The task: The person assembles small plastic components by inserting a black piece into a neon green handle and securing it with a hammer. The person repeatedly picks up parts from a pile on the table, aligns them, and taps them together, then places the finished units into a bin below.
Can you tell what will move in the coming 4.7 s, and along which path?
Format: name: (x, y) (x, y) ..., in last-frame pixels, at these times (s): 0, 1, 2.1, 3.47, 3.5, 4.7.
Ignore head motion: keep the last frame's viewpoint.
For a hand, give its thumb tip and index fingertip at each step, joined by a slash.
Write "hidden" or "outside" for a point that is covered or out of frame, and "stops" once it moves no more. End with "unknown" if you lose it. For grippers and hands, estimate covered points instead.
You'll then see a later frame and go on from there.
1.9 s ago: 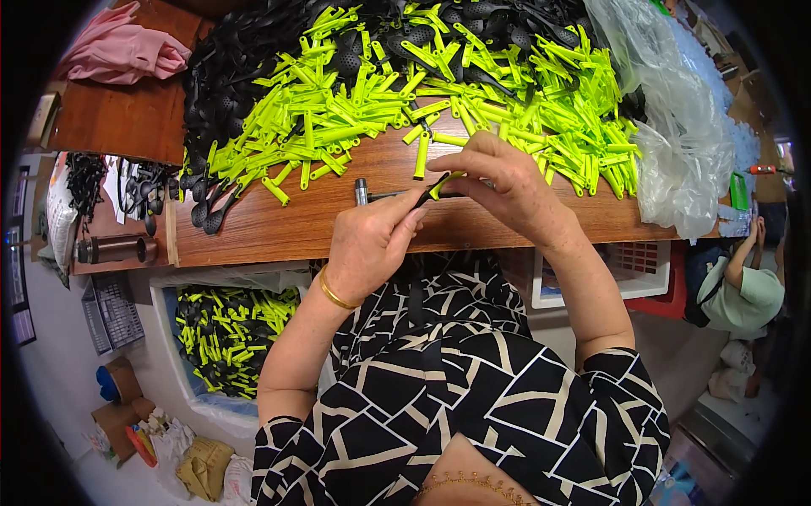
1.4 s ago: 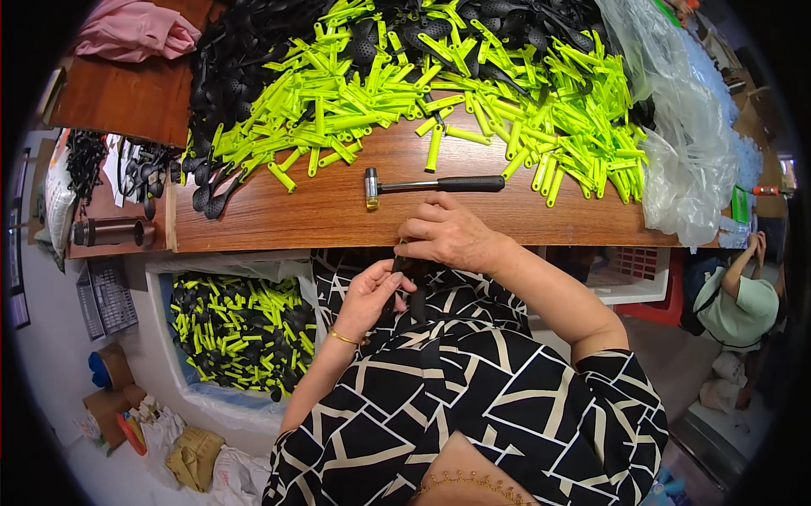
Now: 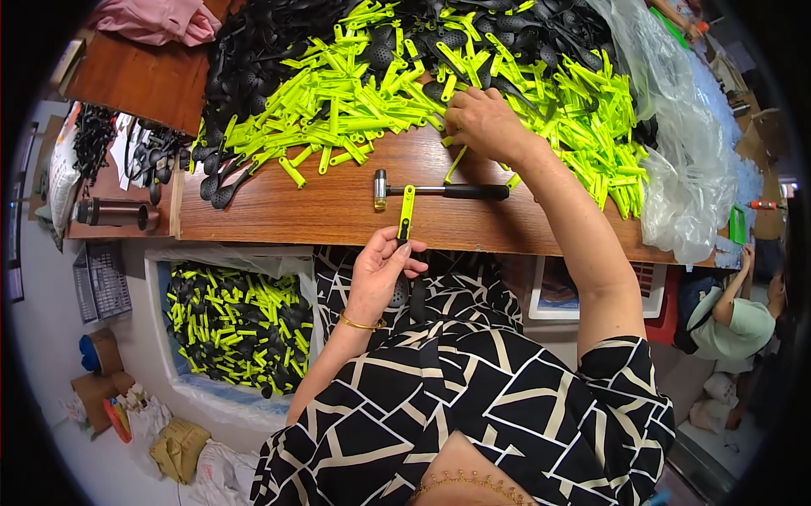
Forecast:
small hammer with black grip: (437, 191) (437, 191) (437, 191) (419, 192) (417, 193) (452, 186)
black plastic slotted spoon: (402, 263) (403, 255) (403, 248) (376, 284) (375, 285) hidden
neon green handle cover: hidden (461, 120) (415, 220) (363, 229) (361, 228) hidden
left hand: (406, 245)/(408, 232) (408, 239)/(410, 223) (410, 243)/(412, 222) (371, 253)/(375, 247) (371, 254)/(373, 247) (295, 315)/(290, 312)
right hand: (456, 142)/(456, 132) (456, 134)/(449, 125) (432, 215)/(424, 207) (457, 197)/(455, 182) (458, 199)/(456, 183) (494, 146)/(490, 133)

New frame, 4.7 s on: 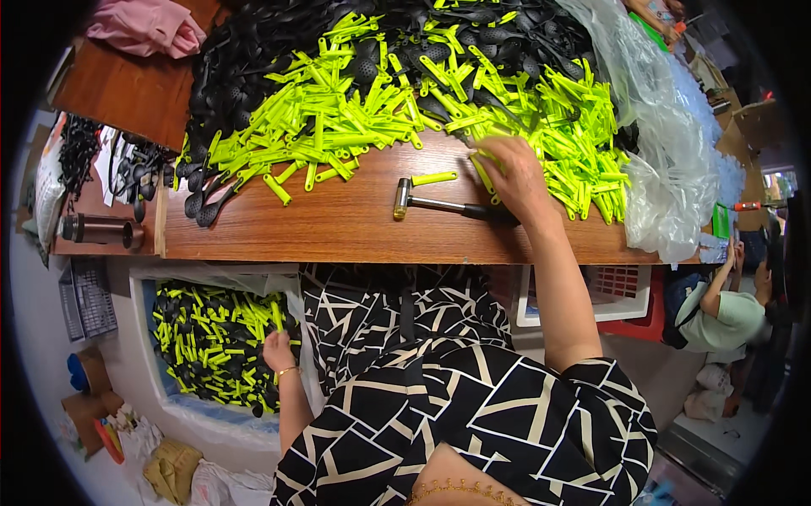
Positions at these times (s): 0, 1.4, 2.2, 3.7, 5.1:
black plastic slotted spoon: (474, 144) (386, 202) (385, 218) (380, 273) (389, 273)
neon green handle half: hidden (428, 181) (421, 203) (389, 243) (396, 228)
left hand: (283, 331)/(278, 328) (380, 209)/(385, 195) (373, 228)/(381, 209) (387, 277)/(392, 271) (394, 275)/(393, 256)
right hand: (481, 159)/(477, 145) (433, 193)/(422, 167) (426, 209)/(415, 198) (388, 271)/(388, 255) (409, 255)/(403, 245)

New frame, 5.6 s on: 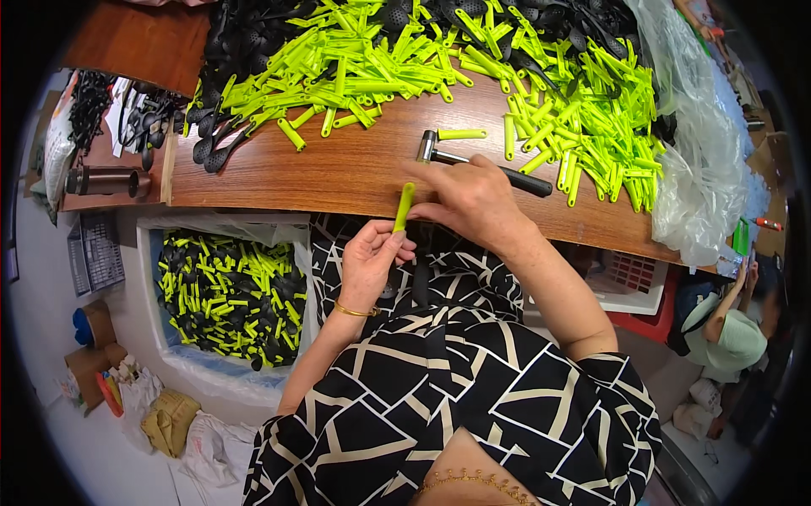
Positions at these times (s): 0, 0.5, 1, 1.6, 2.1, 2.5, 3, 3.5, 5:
small hammer with black grip: (471, 162) (466, 169) (438, 187) (537, 161) stops
neon green handle cover: (404, 207) (384, 194) (382, 193) hidden hidden hidden hidden hidden hidden
black plastic slotted spoon: hidden hidden hidden (529, 69) (537, 76) (409, 227) (407, 188) (415, 176) (400, 247)
neon green handle half: hidden hidden hidden hidden hidden hidden (525, 78) (438, 154) (411, 199)
left hand: (401, 233)/(404, 228) (387, 220)/(403, 231) (386, 225)/(397, 221) (281, 275)/(279, 270) (283, 265)/(273, 260) (405, 194)/(421, 181) (410, 183)/(421, 169) (418, 186)/(423, 165) (404, 232)/(411, 231)
right hand: (420, 208)/(412, 172) (497, 187)/(498, 171) (481, 200)/(465, 179) (543, 105)/(542, 92) (553, 92)/(551, 84) (438, 208)/(423, 200) (533, 85)/(530, 70) (455, 157)/(432, 134) (455, 175)/(448, 163)

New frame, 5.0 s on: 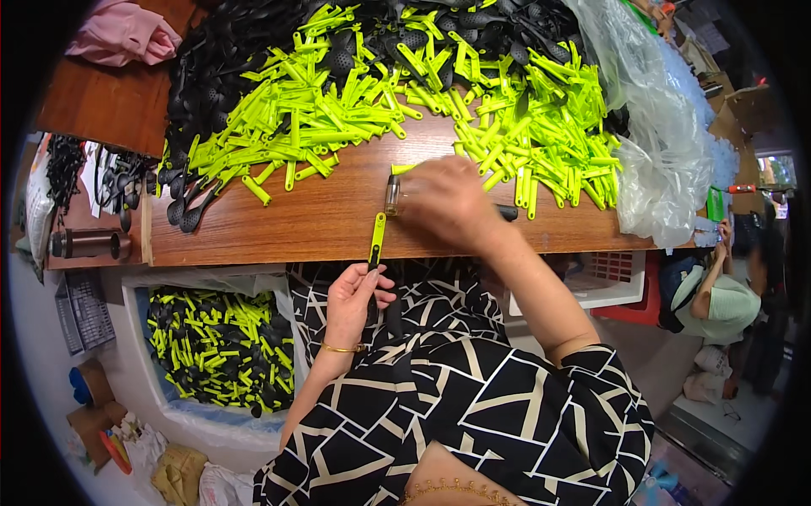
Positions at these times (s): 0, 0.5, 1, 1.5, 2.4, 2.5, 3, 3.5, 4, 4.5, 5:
small hammer with black grip: (450, 206) (450, 206) (450, 206) (450, 206) (450, 206) (450, 206) (450, 206) (450, 206) (450, 206) (450, 206) (418, 198)
neon green handle cover: hidden hidden hidden hidden hidden hidden hidden (385, 218) (378, 251) (379, 240) (375, 237)
right hand: (414, 210)/(405, 200) (530, 129)/(525, 117) (492, 111)/(488, 94) (520, 103)/(529, 92) (484, 122)/(484, 111) (488, 123)/(488, 117) (535, 117)/(533, 109) (407, 222)/(388, 206) (392, 244)/(382, 237) (390, 241)/(378, 227) (466, 211)/(460, 194)

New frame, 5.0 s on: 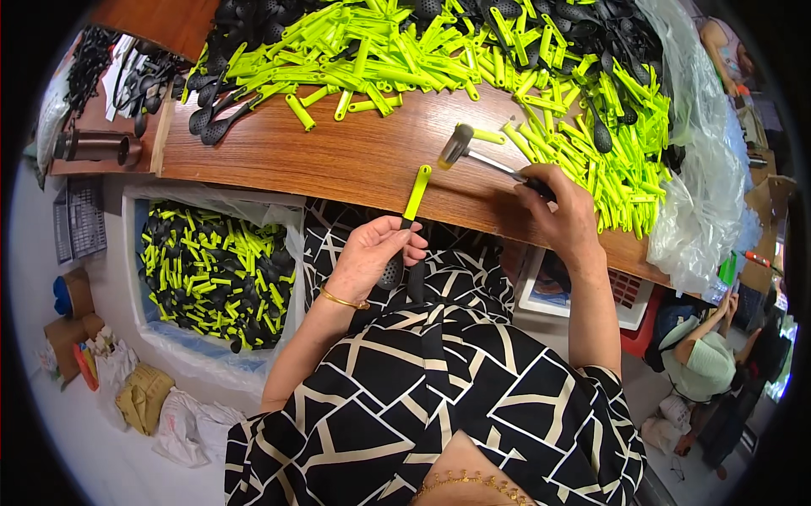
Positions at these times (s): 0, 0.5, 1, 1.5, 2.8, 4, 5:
small hammer with black grip: (499, 167) (467, 206) (479, 200) (473, 186) (545, 161) stops
black plastic slotted spoon: (397, 256) (401, 255) (397, 251) (396, 236) hidden hidden hidden
black plastic slotted spoon: hidden hidden hidden hidden (501, 6) (503, 124) (433, 134)
neon green handle half: hidden hidden hidden hidden (526, 86) (529, 135) (466, 89)
left hand: (408, 227)/(417, 228) (413, 228)/(422, 224) (405, 224)/(411, 220) (405, 221)/(412, 218) (493, 42)/(503, 40) (513, 133)/(512, 136) (457, 106)/(461, 102)
right hand: (521, 193)/(521, 174) (491, 215)/(478, 199) (498, 215)/(488, 191) (497, 205)/(485, 186) (517, 99)/(525, 83) (539, 145)/(533, 129) (566, 52)/(563, 44)

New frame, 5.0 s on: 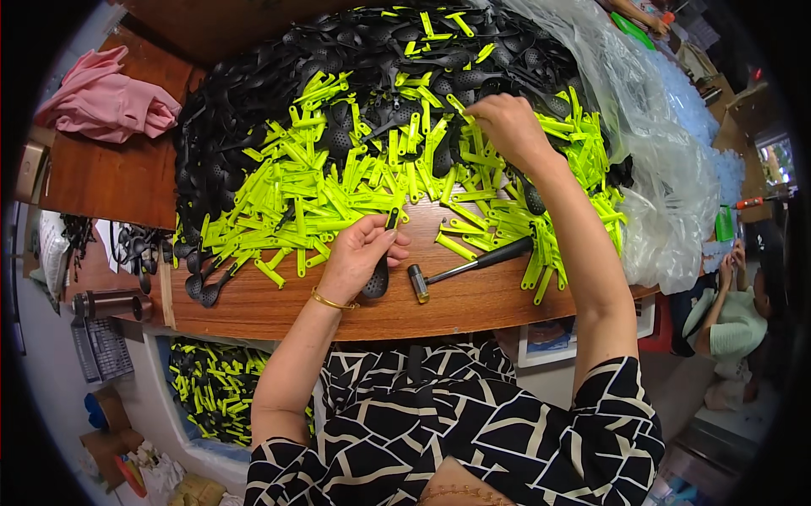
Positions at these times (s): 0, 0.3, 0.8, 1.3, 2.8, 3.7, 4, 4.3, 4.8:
small hammer with black grip: (471, 266) (471, 266) (471, 266) (471, 266) (471, 266) (454, 270) (389, 325) (373, 338) (390, 320)
black plastic slotted spoon: (380, 262) (359, 273) (357, 276) (374, 281) (377, 308) (365, 362) stops
neon green handle half: (395, 210) (371, 216) (370, 222) (382, 226) hidden hidden hidden hidden hidden
neon green handle cover: hidden hidden (460, 108) (430, 162) (386, 295) (355, 309) stops
left hand: (391, 231)/(396, 222) (368, 242)/(375, 231) (367, 247)/(374, 236) (380, 251)/(385, 238) (387, 308)/(389, 302) (359, 333)/(375, 345) (363, 336)/(378, 339) (364, 339)/(377, 340) (359, 346)/(368, 339)
right hand: (478, 124)/(474, 116) (468, 115)/(461, 113) (473, 119)/(464, 113) (446, 170)/(433, 162) (398, 295)/(394, 282) (479, 261)/(475, 254) (426, 311)/(405, 303) (418, 322)/(384, 314) (421, 309)/(399, 298)

